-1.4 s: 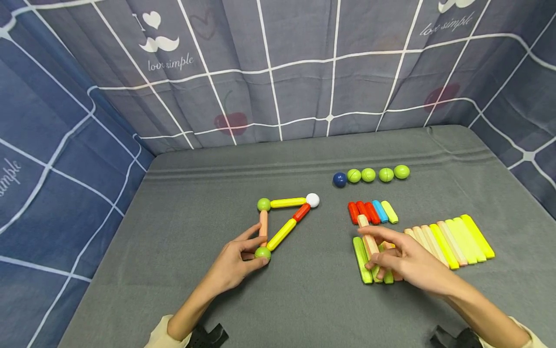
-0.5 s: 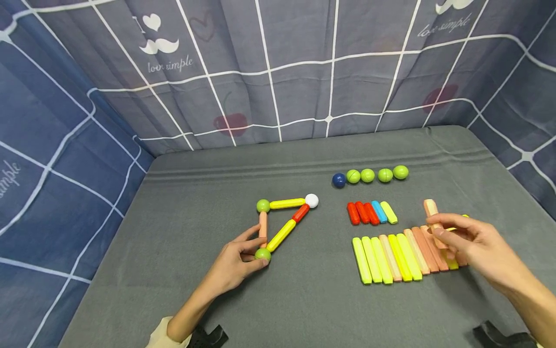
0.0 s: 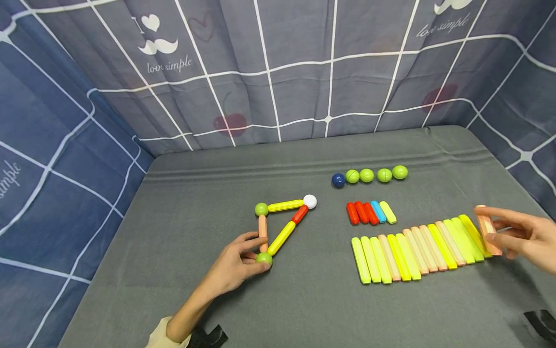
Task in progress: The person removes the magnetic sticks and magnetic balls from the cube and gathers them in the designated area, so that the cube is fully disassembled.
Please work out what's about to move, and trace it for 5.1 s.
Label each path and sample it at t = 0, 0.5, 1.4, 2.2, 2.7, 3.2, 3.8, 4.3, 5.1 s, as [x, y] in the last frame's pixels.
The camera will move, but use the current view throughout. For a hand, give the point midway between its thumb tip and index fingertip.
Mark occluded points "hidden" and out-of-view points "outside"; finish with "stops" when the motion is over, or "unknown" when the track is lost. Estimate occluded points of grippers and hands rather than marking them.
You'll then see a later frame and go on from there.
green magnetic ball: [264, 260] [266, 266] [271, 270] [283, 276] [287, 278] [305, 269] [322, 266] [322, 267] [324, 272]
long yellow magnetic stick: [281, 239] [282, 242] [284, 243] [290, 247] [289, 247] [295, 241] [301, 244] [302, 243] [300, 252]
short red magnetic stick: [300, 215] [298, 216] [297, 215] [298, 217] [292, 216] [285, 213] [279, 222] stops
long peach magnetic stick: [263, 234] [263, 238] [263, 241] [270, 250] [270, 254] [280, 256] [294, 265] stops
green magnetic ball: [261, 210] [259, 214] [257, 217] [258, 226] [253, 231] [255, 238] [263, 261] stops
long yellow magnetic stick: [286, 205] [284, 209] [281, 209] [280, 214] [274, 216] [268, 220] [266, 235] stops
white magnetic ball: [310, 201] [307, 203] [303, 200] [301, 201] [292, 201] [279, 198] [268, 211] stops
left hand: [266, 255] [269, 257] [265, 246] [272, 250] [267, 250] [266, 250] [272, 264] stops
right hand: [483, 219] [489, 223] [489, 224] [448, 224] [390, 238] [359, 248] [318, 272] [315, 273] [318, 278]

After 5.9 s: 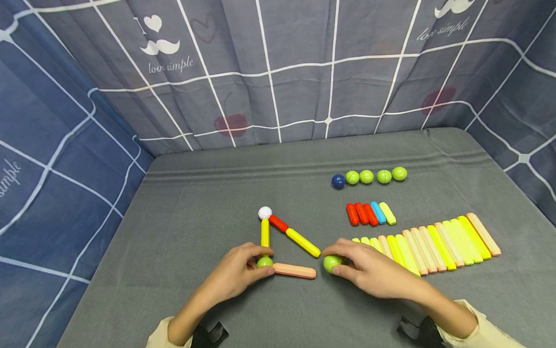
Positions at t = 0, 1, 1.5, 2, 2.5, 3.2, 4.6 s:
green magnetic ball: [332, 263] [419, 171] [415, 172] stops
long yellow magnetic stick: [303, 243] [303, 243] [303, 243] [303, 243] [303, 243] [304, 246] [309, 257]
short red magnetic stick: [278, 223] [278, 223] [278, 223] [278, 223] [278, 223] [282, 228] [288, 232]
long peach magnetic stick: [295, 271] [295, 271] [295, 271] [295, 271] [295, 271] [296, 277] [298, 283]
right hand: [326, 266] [418, 168] [416, 169] [417, 167] [373, 191] [308, 254] [304, 252]

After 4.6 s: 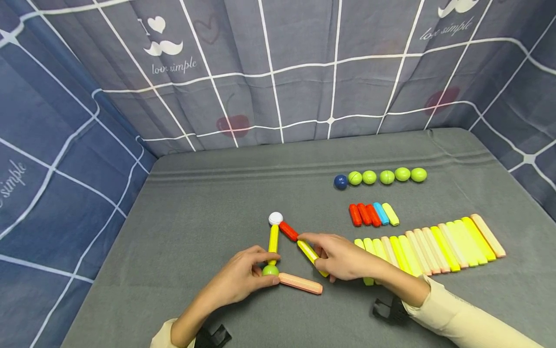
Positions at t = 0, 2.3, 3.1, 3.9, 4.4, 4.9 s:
long yellow magnetic stick: [312, 257] [498, 235] stops
short red magnetic stick: [288, 231] [288, 231] [288, 231] [288, 234] [297, 230] [343, 211]
right hand: [306, 252] [495, 216] [319, 243] [284, 237] [292, 231] [338, 211]

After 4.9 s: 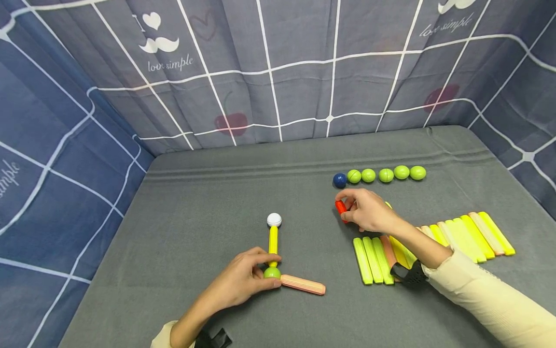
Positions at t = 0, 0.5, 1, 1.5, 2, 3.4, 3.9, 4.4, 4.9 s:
long peach magnetic stick: [303, 284] [303, 284] [303, 284] [303, 284] [303, 275] [425, 239] [504, 228] [510, 229] [502, 229]
left hand: [280, 276] [279, 276] [280, 276] [279, 275] [279, 268] stops
right hand: [338, 210] [345, 210] [347, 209] [333, 226] [304, 280] [419, 230] [506, 210] [518, 219] [514, 221]

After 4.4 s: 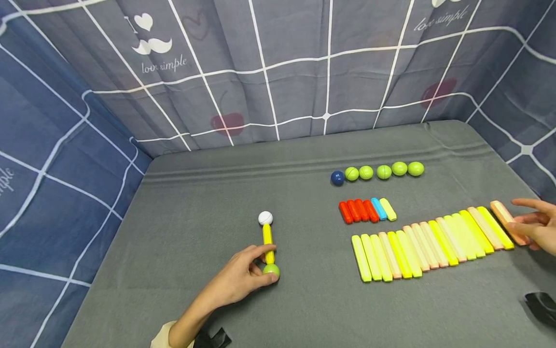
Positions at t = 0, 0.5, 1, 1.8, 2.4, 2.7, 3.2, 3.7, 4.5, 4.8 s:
green magnetic ball: [271, 272] [270, 276] [281, 275] [286, 271] [299, 256] [301, 254] [304, 249] [316, 192] [323, 179] [323, 179]
long yellow magnetic stick: [268, 244] [268, 247] [269, 248] [269, 253] [272, 256] [275, 255] stops
white magnetic ball: [265, 218] [266, 221] [257, 226] [248, 231] [248, 248] [247, 256] stops
left hand: [276, 265] [275, 267] [275, 261] [263, 254] [265, 259] [261, 254] [260, 263] stops
right hand: [517, 214] [513, 216] [495, 203] [335, 260] [295, 263] [294, 259] [299, 252] [314, 194] [324, 177] [324, 177]

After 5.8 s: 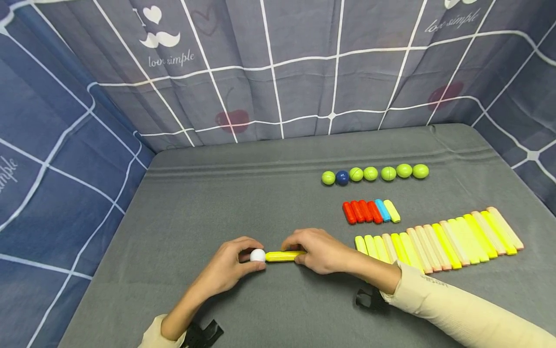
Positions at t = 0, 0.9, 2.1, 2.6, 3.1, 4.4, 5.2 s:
long yellow magnetic stick: [286, 256] [314, 250] [350, 253] [352, 252] [355, 255] stops
white magnetic ball: [258, 256] [252, 255] [253, 254] [253, 255] [253, 254] [287, 199] [314, 176]
left hand: [263, 262] [257, 261] [257, 260] [258, 259] [257, 259] [288, 200] [315, 176]
right hand: [287, 261] [308, 247] [344, 249] [346, 248] [349, 247] [351, 250] [350, 252]

